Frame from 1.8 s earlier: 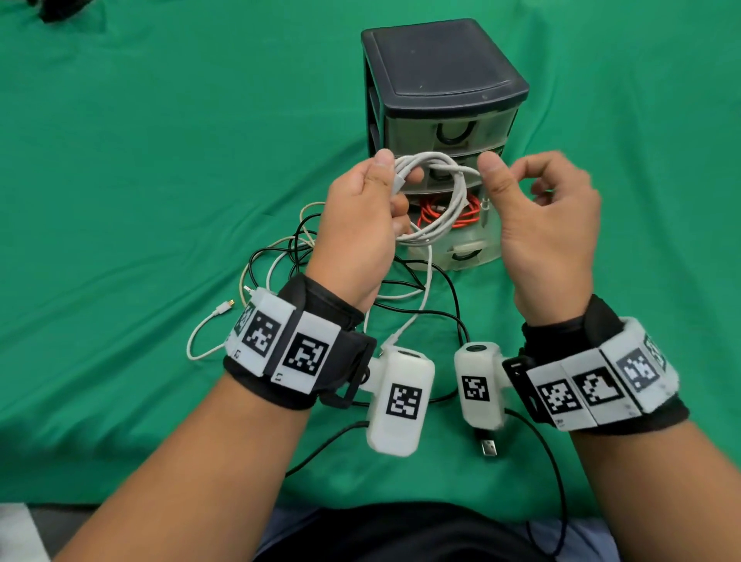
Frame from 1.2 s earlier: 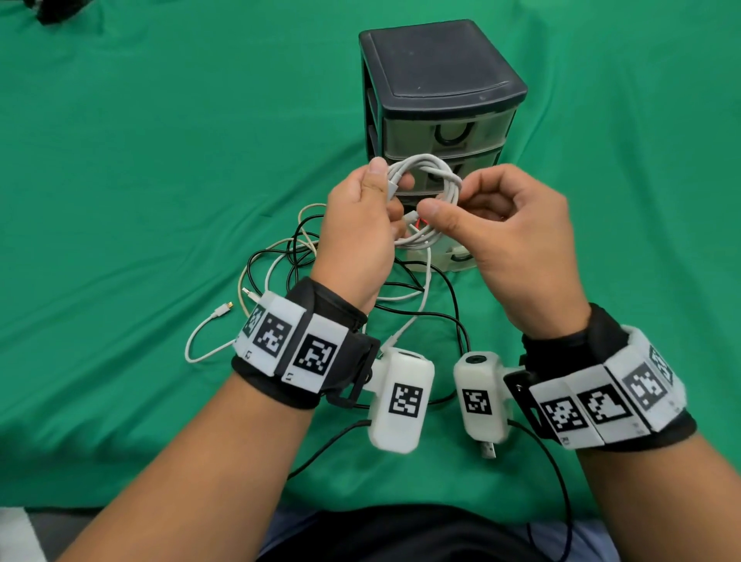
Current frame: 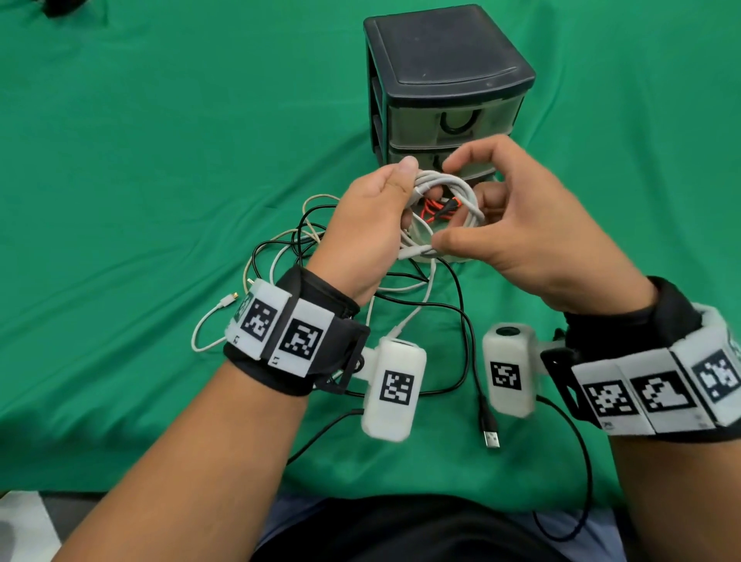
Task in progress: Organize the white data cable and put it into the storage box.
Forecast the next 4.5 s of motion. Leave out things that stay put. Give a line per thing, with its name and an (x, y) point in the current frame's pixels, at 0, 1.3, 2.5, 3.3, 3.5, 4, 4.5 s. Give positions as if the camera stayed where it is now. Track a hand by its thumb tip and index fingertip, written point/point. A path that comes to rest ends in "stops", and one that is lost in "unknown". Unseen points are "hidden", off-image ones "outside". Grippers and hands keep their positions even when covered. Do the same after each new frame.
white data cable: (441, 212) (494, 178) (441, 217) (429, 209) (430, 208) (428, 210) (426, 227)
white data cable: (426, 295) (426, 295) (426, 295) (426, 295) (426, 295) (426, 295) (404, 256)
tangle of black and white cables: (347, 276) (347, 276) (347, 276) (347, 276) (347, 276) (347, 276) (354, 316)
left hand: (407, 159)/(442, 191) (425, 240)/(416, 224) (426, 244)/(423, 218) (425, 248)/(424, 230) (427, 248)/(425, 231) (426, 240)/(426, 227) (388, 211)/(400, 194)
right hand: (432, 242)/(443, 175) (514, 183)/(529, 159) (458, 202)/(467, 182) (418, 233)/(438, 210) (420, 232)/(438, 214) (418, 236)/(436, 210) (420, 202)/(414, 200)

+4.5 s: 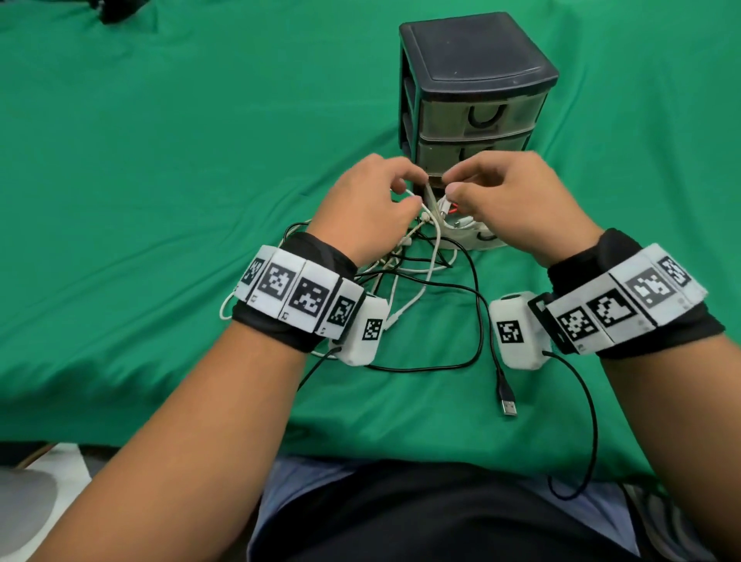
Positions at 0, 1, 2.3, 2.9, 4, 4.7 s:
white data cable: (435, 226) (415, 195) (484, 90) (423, 152) (432, 100) (494, 83)
left hand: (419, 192)/(430, 178) (380, 200)/(378, 167) (422, 167)/(439, 160) (426, 175)/(435, 150) (422, 103)/(420, 128) (396, 184)/(402, 185)
right hand: (448, 186)/(442, 184) (441, 216)/(438, 217) (482, 81)/(500, 66) (420, 160)/(430, 165) (466, 91)/(452, 56) (589, 9)/(556, 45)

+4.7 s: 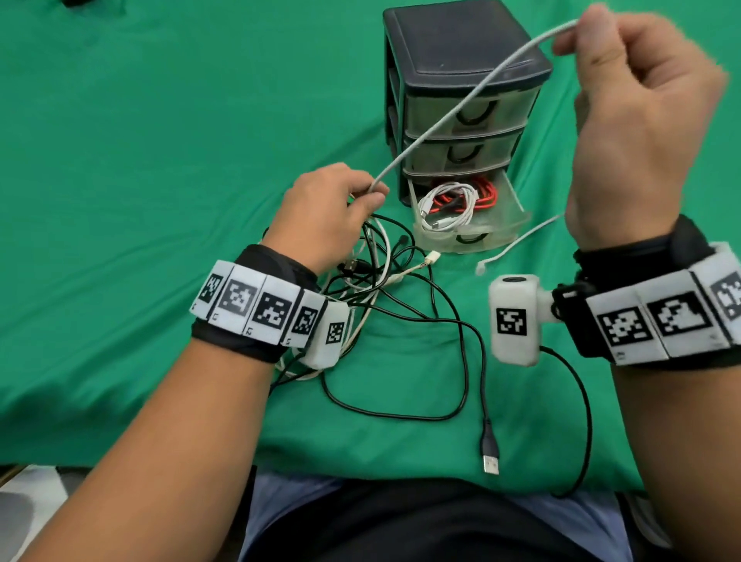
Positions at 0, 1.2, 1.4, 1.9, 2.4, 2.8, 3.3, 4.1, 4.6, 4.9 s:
white data cable: (486, 81) (404, 159) (420, 115) (505, 119) (479, 102) (548, 125) (457, 156) (485, 62) (455, 108) (473, 108)
tangle of black and white cables: (370, 276) (389, 278) (384, 274) (372, 283) (366, 274) (381, 264) (378, 278) (374, 279) (384, 284) (384, 284)
left hand: (382, 188)/(388, 188) (396, 209)/(409, 179) (401, 213)/(402, 182) (390, 229)/(375, 231) (369, 190)/(364, 195) (423, 141)/(424, 110) (394, 227)/(380, 230) (395, 197)/(367, 249) (403, 129)/(426, 168) (437, 120)/(481, 195)
right hand: outside/(555, 38) (419, 140)/(416, 172) (460, 83)/(440, 119) (594, 47)/(556, 88) (523, 106)/(520, 63) (403, 148)/(387, 111) (467, 124)/(466, 148) (538, 54)/(527, 76) (496, 94)/(488, 110) (499, 98)/(491, 114)

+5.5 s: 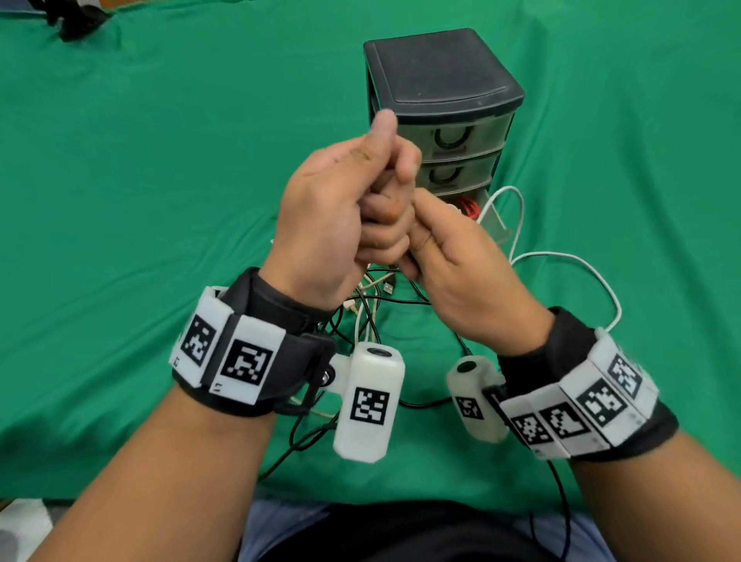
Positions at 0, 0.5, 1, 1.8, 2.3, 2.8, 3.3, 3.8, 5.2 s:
white data cable: (504, 197) (368, 225) (387, 200) (417, 170) (359, 175) (383, 176) (434, 181) (362, 157) (425, 197)
left hand: (385, 125)/(405, 183) (327, 77)/(386, 81) (394, 175)/(386, 216) (394, 167)/(382, 245) (283, 45)/(319, 126) (402, 164)/(374, 214) (410, 164)/(368, 241) (352, 85)/(358, 202) (433, 101)/(452, 191)
right hand: (397, 209)/(384, 235) (377, 247)/(365, 271) (379, 251)/(419, 280) (407, 169)/(416, 162) (378, 224)/(363, 236) (392, 238)/(403, 255) (406, 188)/(419, 184) (400, 188)/(384, 218) (412, 194)/(408, 230)

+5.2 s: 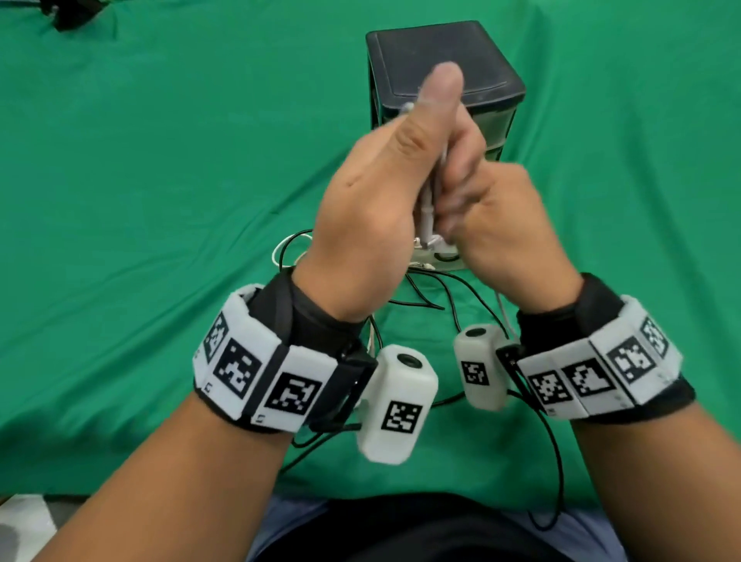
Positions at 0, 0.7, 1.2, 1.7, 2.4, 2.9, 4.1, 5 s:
white data cable: (430, 191) (418, 222) (393, 218) (414, 215) (403, 212) (410, 219) (422, 233) (401, 223)
left hand: (439, 93)/(458, 186) (426, 189)/(388, 264) (416, 160)/(393, 257) (402, 146)/(380, 202) (374, 147)/(381, 197) (386, 157)/(392, 208) (402, 172)/(405, 221) (365, 171)/(371, 216)
right hand: (415, 189)/(411, 225) (404, 235)/(414, 216) (401, 191)/(406, 226) (442, 167)/(435, 165) (406, 218)/(418, 162) (419, 250)/(418, 155) (429, 261)/(416, 192) (448, 155)/(413, 193)

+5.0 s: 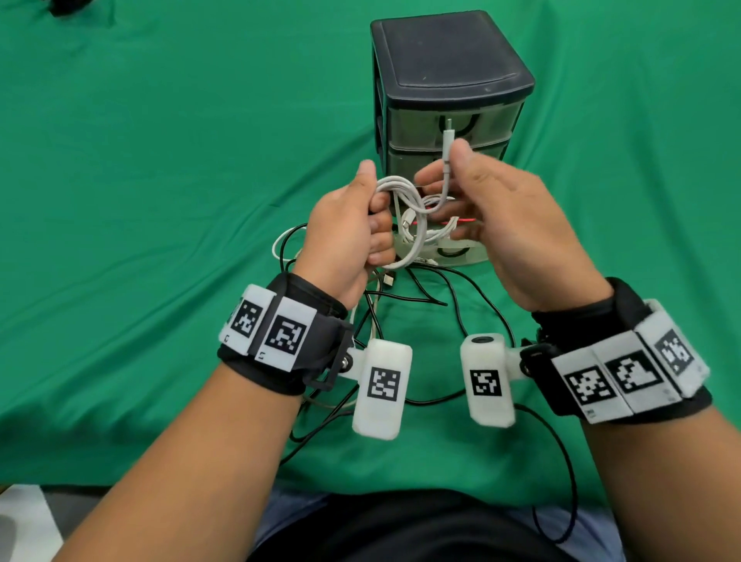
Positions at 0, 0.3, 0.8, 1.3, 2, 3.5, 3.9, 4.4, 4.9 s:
white data cable: (405, 217) (394, 215) (395, 212) (399, 206) (416, 218) (420, 227) (440, 225) (420, 229) (445, 258)
translucent drawer with black handle: (423, 163) (423, 163) (423, 163) (423, 163) (423, 163) (423, 163) (423, 163) (442, 163) (445, 195)
left hand: (369, 163)/(375, 209) (353, 157)/(366, 202) (357, 151)/(365, 201) (361, 150)/(370, 198) (394, 144)/(395, 206) (422, 199)/(421, 188) (387, 123)/(419, 66) (375, 130)/(424, 72) (372, 131)/(429, 75)
right hand: (455, 147)/(418, 186) (483, 167)/(452, 185) (418, 235)/(424, 224) (426, 204)/(419, 199) (434, 240)/(404, 218) (442, 232)/(434, 207) (455, 215)/(457, 160) (433, 222)/(439, 164) (454, 245)/(442, 201)

